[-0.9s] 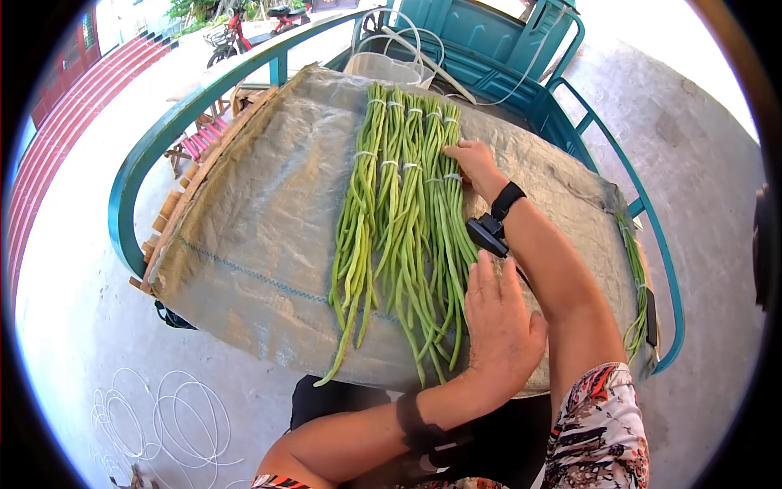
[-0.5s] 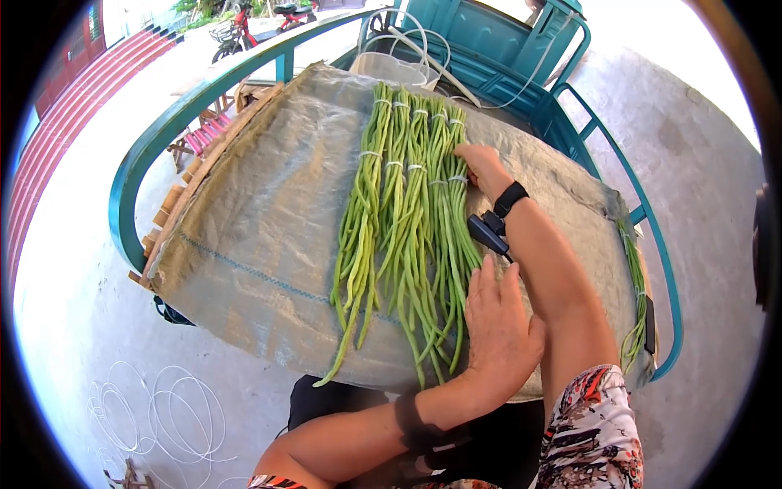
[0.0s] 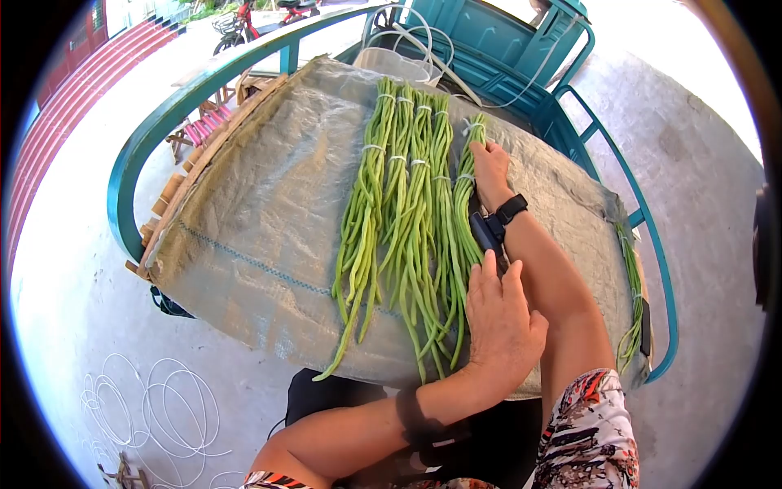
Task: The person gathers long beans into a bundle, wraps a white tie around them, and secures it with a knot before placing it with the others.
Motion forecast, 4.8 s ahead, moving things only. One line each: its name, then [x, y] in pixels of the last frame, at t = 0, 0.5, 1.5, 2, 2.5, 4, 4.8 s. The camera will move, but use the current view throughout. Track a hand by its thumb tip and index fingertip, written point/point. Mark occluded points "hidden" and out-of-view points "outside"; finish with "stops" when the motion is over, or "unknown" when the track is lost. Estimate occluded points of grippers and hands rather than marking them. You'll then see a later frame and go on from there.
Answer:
slim tied bundle of long green beans: [635, 285] [635, 285] [635, 285] [635, 285] [635, 285] [632, 293] [609, 286]
right hand: [472, 143]/[471, 148] [460, 137]/[464, 151] [469, 174]/[465, 163] [475, 222]/[472, 203] [474, 225]/[479, 217] [620, 293]/[621, 282] [601, 258]/[599, 260]

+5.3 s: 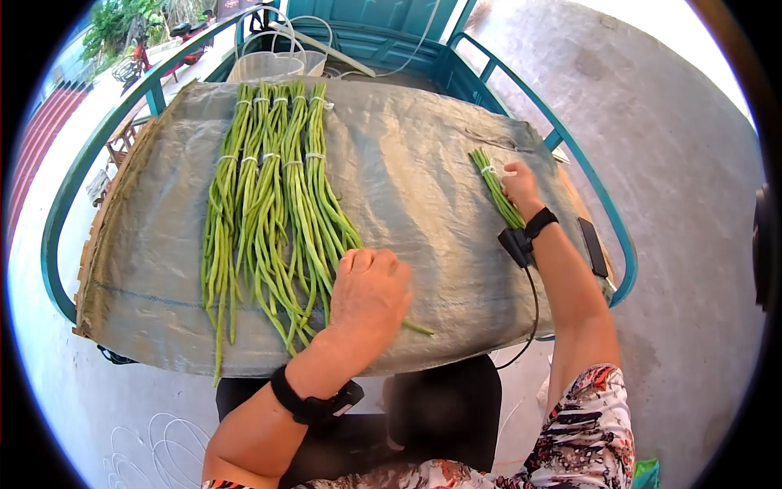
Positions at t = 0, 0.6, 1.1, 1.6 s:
right hand: [505, 176]/[507, 170] [502, 179]/[501, 186] [520, 202]/[525, 199] [551, 184]/[556, 191]

